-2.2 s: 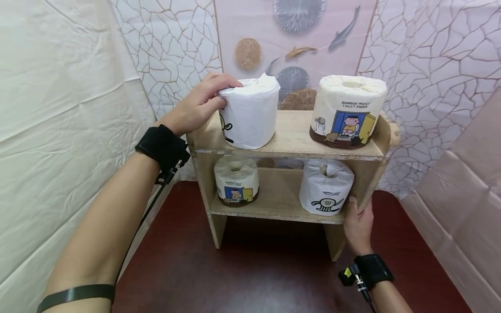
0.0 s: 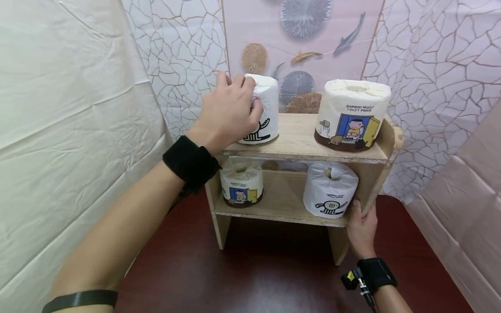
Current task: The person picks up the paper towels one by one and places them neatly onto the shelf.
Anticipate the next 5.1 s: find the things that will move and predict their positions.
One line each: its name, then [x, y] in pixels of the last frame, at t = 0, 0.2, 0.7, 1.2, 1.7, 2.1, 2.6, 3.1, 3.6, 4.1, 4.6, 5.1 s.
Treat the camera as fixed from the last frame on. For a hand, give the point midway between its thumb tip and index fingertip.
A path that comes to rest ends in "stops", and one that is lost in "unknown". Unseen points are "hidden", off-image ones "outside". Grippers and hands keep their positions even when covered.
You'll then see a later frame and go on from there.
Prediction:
left hand: [257, 97] [262, 98] [266, 96] [269, 89] [260, 91] [255, 102] [250, 117] [251, 145] [253, 166] [251, 172] [252, 175] [251, 177]

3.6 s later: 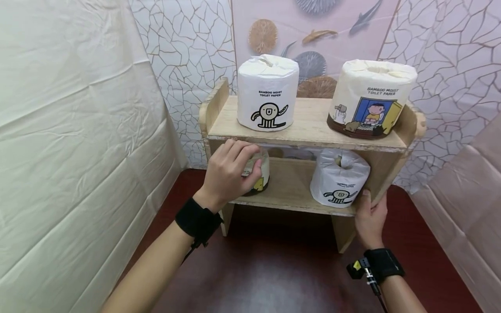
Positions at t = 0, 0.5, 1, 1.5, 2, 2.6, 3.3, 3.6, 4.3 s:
cream toilet paper roll with colorful cartoon wrapper: [249, 171] [249, 171] [249, 171] [250, 171] [250, 172] [259, 172] [266, 173] [266, 173] hidden
left hand: [262, 154] [259, 161] [260, 164] [258, 166] [258, 167] [267, 168] [273, 171] [274, 172] unknown

